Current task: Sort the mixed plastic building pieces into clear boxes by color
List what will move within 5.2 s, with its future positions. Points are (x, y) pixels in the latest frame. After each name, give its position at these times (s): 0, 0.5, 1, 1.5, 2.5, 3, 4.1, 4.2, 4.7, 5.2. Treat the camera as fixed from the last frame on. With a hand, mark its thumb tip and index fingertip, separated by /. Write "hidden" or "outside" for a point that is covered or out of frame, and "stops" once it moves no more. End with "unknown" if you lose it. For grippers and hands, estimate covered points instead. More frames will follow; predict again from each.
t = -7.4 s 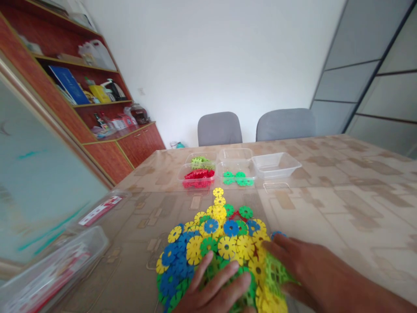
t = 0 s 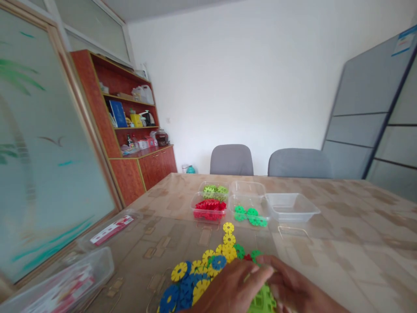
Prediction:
lime green window panel: (261, 301) (216, 181) (221, 188) (222, 191) (224, 190) (223, 192) (220, 191) (220, 191) (220, 191) hidden
lime green notched panel: (266, 299) (217, 181) (222, 189) (223, 191) (225, 191) (224, 192) (222, 191) (222, 191) (222, 191) hidden
left hand: outside/(275, 274) (221, 180)/(221, 173) (222, 187)/(222, 183) (225, 185)/(226, 182) (225, 185)/(225, 182) (225, 186)/(224, 182) (221, 186)/(221, 183) (221, 185)/(221, 182) outside/(229, 303) outside
right hand: (270, 287)/(252, 266) (272, 264)/(262, 246) (278, 265)/(262, 261) (280, 263)/(268, 267) (278, 266)/(269, 271) (277, 267)/(270, 273) (282, 266)/(275, 266) (287, 265)/(280, 263) outside/(263, 289) outside

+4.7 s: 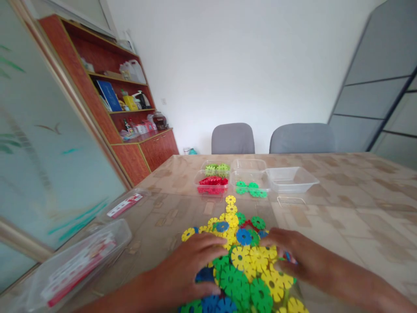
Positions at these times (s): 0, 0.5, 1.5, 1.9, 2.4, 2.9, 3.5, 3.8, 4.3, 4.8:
bunch of green snowflake discs: hidden hidden (180, 303) (188, 266) (202, 303) (211, 277) (241, 184) (240, 187) (240, 187) hidden
bunch of green snowflake discs: hidden hidden (266, 274) (264, 275) (262, 276) (264, 261) (265, 179) (256, 189) (256, 189) hidden
left hand: (221, 293)/(231, 254) (221, 278)/(226, 274) outside/(182, 302) (191, 270)/(200, 258) outside/(213, 305) (218, 278)/(221, 268) (241, 178)/(245, 174) (207, 213)/(215, 209) (209, 283)/(212, 241) (218, 272)/(225, 254)
right hand: (276, 265)/(260, 244) (250, 283)/(237, 270) (269, 290)/(262, 283) outside/(243, 279) (268, 292)/(248, 280) (267, 273)/(250, 262) (266, 180)/(263, 180) (288, 193)/(282, 194) (286, 267)/(266, 243) (247, 261)/(239, 255)

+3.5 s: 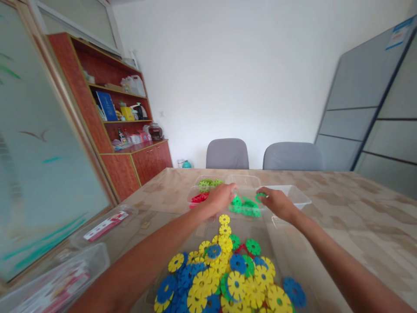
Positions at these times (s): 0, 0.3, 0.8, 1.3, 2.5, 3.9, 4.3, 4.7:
bunch of green snowflake discs: (260, 197) (251, 208) (251, 208) hidden hidden hidden hidden hidden
left hand: (235, 196)/(239, 192) (200, 236)/(208, 230) outside/(204, 270) (209, 311)/(217, 286) outside/(177, 305) outside outside outside
right hand: (261, 198)/(258, 198) (282, 213)/(277, 214) (284, 301)/(262, 270) (242, 295)/(233, 287) outside outside outside outside

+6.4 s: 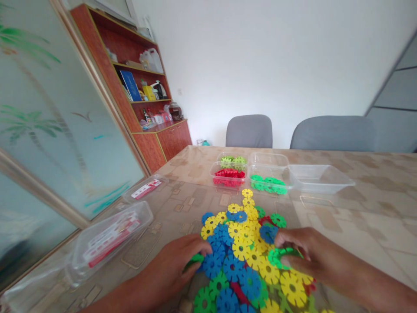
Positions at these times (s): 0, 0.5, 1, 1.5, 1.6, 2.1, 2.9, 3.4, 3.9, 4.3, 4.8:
bunch of green snowflake discs: (281, 257) (271, 232) (275, 182) (275, 182) hidden hidden hidden hidden hidden hidden hidden
bunch of green snowflake discs: (197, 258) (238, 208) (262, 180) (262, 180) hidden hidden hidden hidden hidden hidden hidden
bunch of green snowflake discs: hidden hidden (277, 220) (278, 218) (278, 219) (307, 242) (289, 284) (260, 290) outside (265, 296) (256, 268)
bunch of green snowflake discs: hidden hidden hidden hidden hidden hidden (212, 278) (204, 286) (207, 286) (210, 286) (248, 264)
left hand: (200, 266)/(211, 259) (248, 217)/(251, 196) (264, 166)/(264, 165) (222, 286)/(231, 274) outside/(224, 301) outside/(223, 294) (208, 296)/(222, 264) (212, 300)/(202, 294) unknown
right hand: (283, 257)/(282, 259) (270, 227)/(275, 233) (286, 174)/(284, 174) (281, 224)/(274, 218) (280, 225)/(277, 220) (306, 242)/(303, 246) (280, 280)/(264, 277) (272, 295)/(255, 282) outside outside (264, 271)/(267, 261)

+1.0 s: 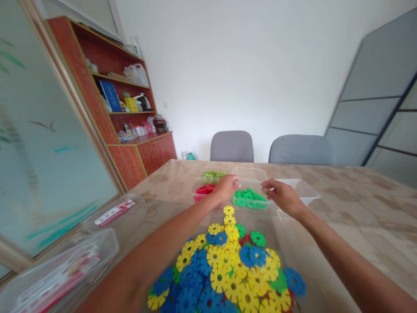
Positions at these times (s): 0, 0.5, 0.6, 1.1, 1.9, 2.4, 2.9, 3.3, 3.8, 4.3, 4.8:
bunch of green snowflake discs: (257, 238) (258, 236) (258, 237) (285, 261) outside outside outside outside (236, 299) (258, 188) (255, 195)
bunch of green snowflake discs: hidden hidden hidden hidden outside outside outside outside (228, 295) (256, 188) (250, 195)
left hand: (244, 182)/(244, 181) outside outside outside outside/(198, 301) outside unknown
right hand: (264, 190)/(262, 190) (260, 242)/(254, 237) (260, 244)/(257, 238) (283, 261)/(281, 266) (259, 312)/(243, 310) outside outside outside (240, 304)/(244, 292) (258, 187)/(258, 186) (295, 204)/(287, 200)

